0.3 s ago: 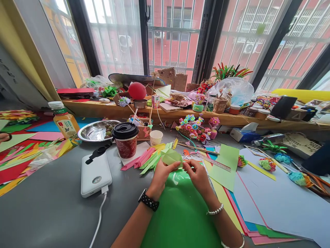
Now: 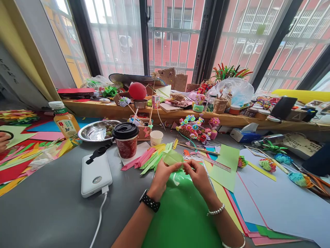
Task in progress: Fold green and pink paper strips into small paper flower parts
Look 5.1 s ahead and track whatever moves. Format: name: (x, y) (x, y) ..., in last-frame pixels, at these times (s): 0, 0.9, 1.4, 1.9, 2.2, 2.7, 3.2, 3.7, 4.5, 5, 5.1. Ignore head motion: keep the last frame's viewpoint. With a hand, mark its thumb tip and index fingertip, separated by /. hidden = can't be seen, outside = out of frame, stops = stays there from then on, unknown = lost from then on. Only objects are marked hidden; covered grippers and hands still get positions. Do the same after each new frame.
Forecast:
light green folded paper strip: (173, 158) (171, 157) (171, 158) (173, 158) (173, 158) (176, 159) (177, 160) (180, 165) stops
left hand: (182, 163)/(178, 157) (177, 160)/(175, 158) (178, 160)/(176, 159) (181, 162)/(179, 160) (180, 162)/(179, 159) (185, 165)/(179, 157) (186, 167)/(180, 159) (176, 157)/(175, 154) (176, 161)/(175, 162) stops
right hand: (184, 163)/(184, 169) (183, 167)/(181, 165) (183, 167)/(181, 166) (183, 167)/(182, 168) (184, 165)/(181, 169) (187, 163)/(185, 162) (187, 160)/(186, 166) (187, 164)/(187, 165) (189, 162)/(188, 164) (189, 164)/(188, 163) (189, 164)/(186, 161)

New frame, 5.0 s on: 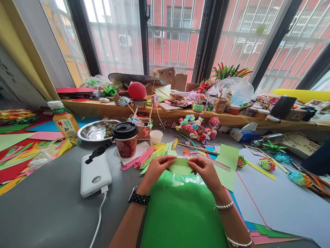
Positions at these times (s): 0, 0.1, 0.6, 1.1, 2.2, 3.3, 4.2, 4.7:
left hand: (176, 161)/(178, 158) (176, 161)/(178, 158) (176, 158)/(178, 159) (177, 162)/(178, 159) (180, 162)/(181, 163) (180, 163)/(180, 164) (180, 163)/(182, 164) (181, 165)/(182, 167)

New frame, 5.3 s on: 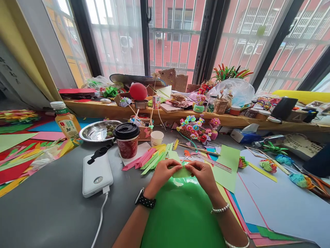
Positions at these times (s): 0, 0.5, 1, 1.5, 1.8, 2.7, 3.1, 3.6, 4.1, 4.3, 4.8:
light green folded paper strip: (182, 172) (181, 176) (178, 160) (180, 165) (181, 165) (181, 166) (181, 168) (181, 169) (181, 167) stops
left hand: (182, 166)/(182, 168) (182, 172)/(183, 173) (179, 159)/(178, 160) (178, 164)/(179, 163) (179, 164)/(180, 161) (180, 165)/(180, 163) (182, 167)/(181, 166) (182, 167)/(181, 166) (183, 168)/(181, 163) (183, 166)/(181, 165) (180, 163)/(178, 158)
right hand: (186, 166)/(185, 168) (185, 167)/(183, 171) (183, 167)/(181, 166) (185, 167)/(185, 173) (187, 165)/(184, 161) (185, 167)/(181, 160) (185, 166)/(183, 168) (184, 166)/(183, 169) stops

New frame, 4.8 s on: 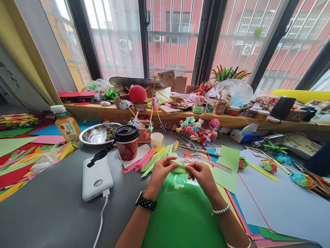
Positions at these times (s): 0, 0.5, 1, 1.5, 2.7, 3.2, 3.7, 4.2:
right hand: (185, 166)/(186, 170) (188, 164)/(186, 166) (189, 162)/(186, 165) (187, 165)/(185, 163) (184, 168)/(184, 167) (182, 169)/(180, 171) (183, 170)/(183, 176) (179, 171)/(179, 171)

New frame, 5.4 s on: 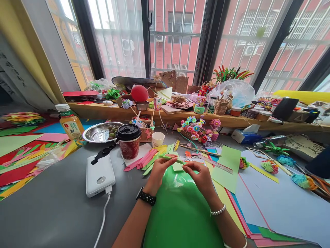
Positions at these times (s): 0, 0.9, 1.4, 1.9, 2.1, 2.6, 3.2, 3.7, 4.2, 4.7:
light green folded paper strip: (174, 160) (150, 148) (151, 154) hidden hidden hidden hidden hidden hidden hidden
light green rectangular paper piece: (177, 166) (177, 166) (177, 154) (170, 148) (167, 151) (164, 155) (183, 173) (186, 175) (188, 178) (189, 179)
left hand: (177, 159)/(178, 158) (158, 149)/(154, 141) (159, 151)/(157, 147) (167, 151)/(169, 151) (169, 154)/(171, 155) (168, 153)/(169, 152) (189, 171)/(188, 177) (188, 169)/(192, 169) (190, 173)/(192, 170) (191, 176)/(192, 171)
right hand: (183, 167)/(183, 168) (184, 164)/(180, 168) (175, 181)/(178, 161) (184, 173)/(180, 156) (177, 181)/(176, 158) (175, 185)/(168, 172) (188, 162)/(185, 164) stops

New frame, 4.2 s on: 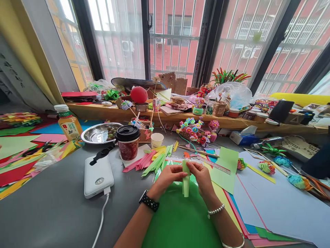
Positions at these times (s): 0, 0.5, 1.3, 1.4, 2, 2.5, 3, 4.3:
light green rectangular paper piece: (186, 178) (186, 179) (185, 178) (184, 176) (181, 168) (180, 168) (178, 166) (177, 159)
left hand: (188, 174)/(190, 171) (190, 176)/(190, 171) (188, 173)/(187, 172) (186, 170)/(186, 170) (181, 164)/(180, 164) (181, 164)/(179, 163) (178, 161)/(177, 162) (181, 164)/(179, 165)
right hand: (188, 163)/(184, 164) (187, 163)/(185, 165) (185, 164)/(184, 165) (184, 165)/(184, 164) (180, 170)/(181, 175) (181, 170)/(180, 174) (179, 172)/(180, 174) (182, 169)/(181, 173)

